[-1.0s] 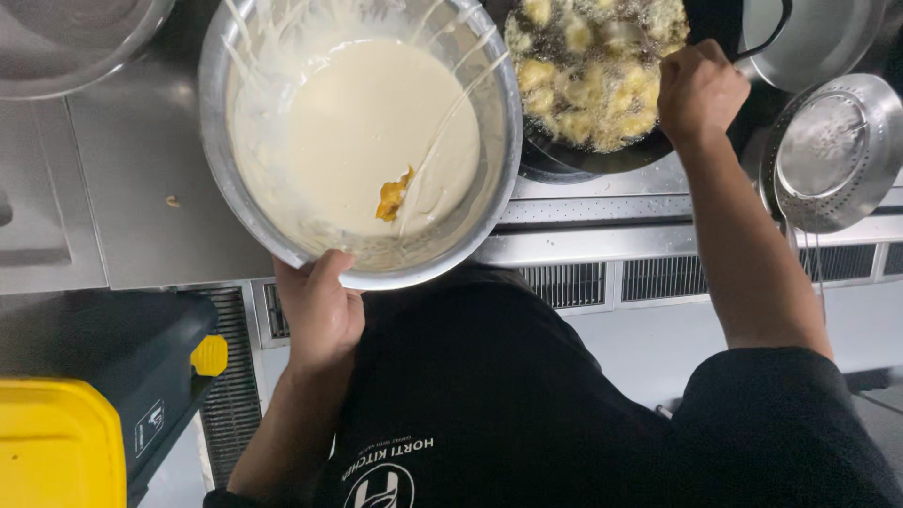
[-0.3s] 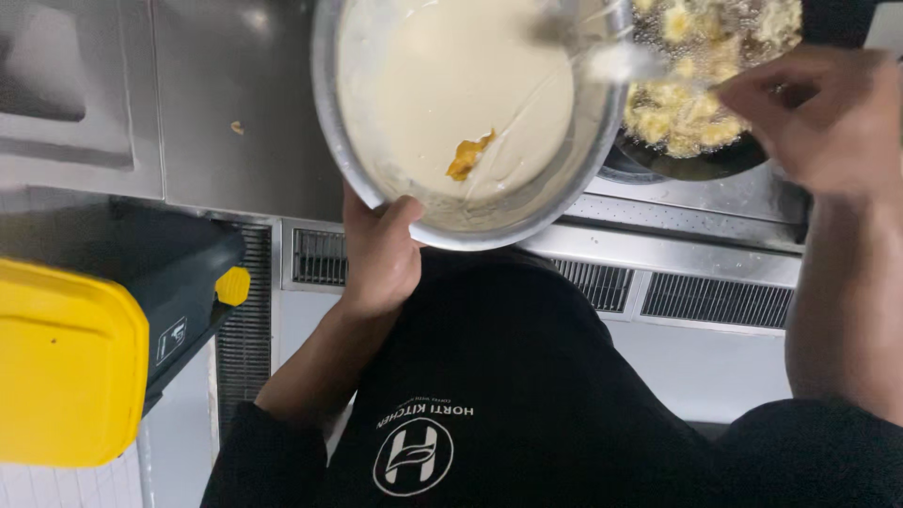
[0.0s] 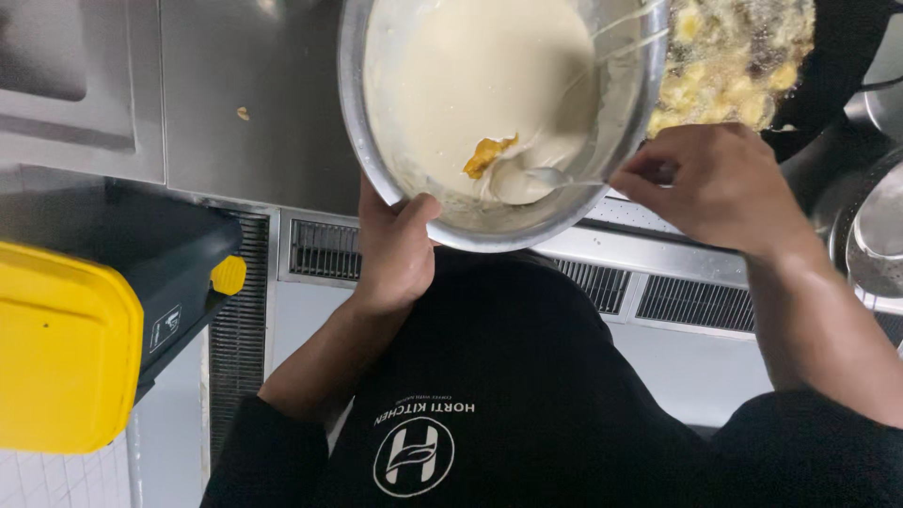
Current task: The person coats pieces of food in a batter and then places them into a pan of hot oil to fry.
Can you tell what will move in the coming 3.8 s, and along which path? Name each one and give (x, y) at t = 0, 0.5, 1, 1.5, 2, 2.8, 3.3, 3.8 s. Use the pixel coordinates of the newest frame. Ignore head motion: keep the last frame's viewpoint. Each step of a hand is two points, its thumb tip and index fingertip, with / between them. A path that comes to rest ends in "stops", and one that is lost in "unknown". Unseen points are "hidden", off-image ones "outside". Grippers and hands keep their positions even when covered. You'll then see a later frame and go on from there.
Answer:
steel bowl of batter: (502, 87) (498, 92) (495, 94) (493, 90) (464, 79) (429, 71) (385, 112) (381, 117)
metal fork: (567, 179) (563, 132) (537, 155) (549, 132) (648, 104) (778, 67) (563, 109) (409, 169)
yellow-orange food piece: (488, 155) (490, 143) (481, 150) (483, 121) hidden hidden hidden hidden
left hand: (436, 205)/(406, 135) (433, 207)/(400, 139) (432, 207)/(396, 140) (429, 204)/(398, 143) (419, 198)/(394, 146) (397, 205)/(369, 152) (360, 232)/(334, 190) (267, 230)/(294, 218)
right hand: (613, 176)/(628, 168) (615, 138)/(631, 136) (584, 157)/(599, 149) (612, 136)/(612, 132) (831, 68)/(830, 70) (799, 100)/(797, 102) (629, 144)/(625, 138) (438, 217)/(446, 201)

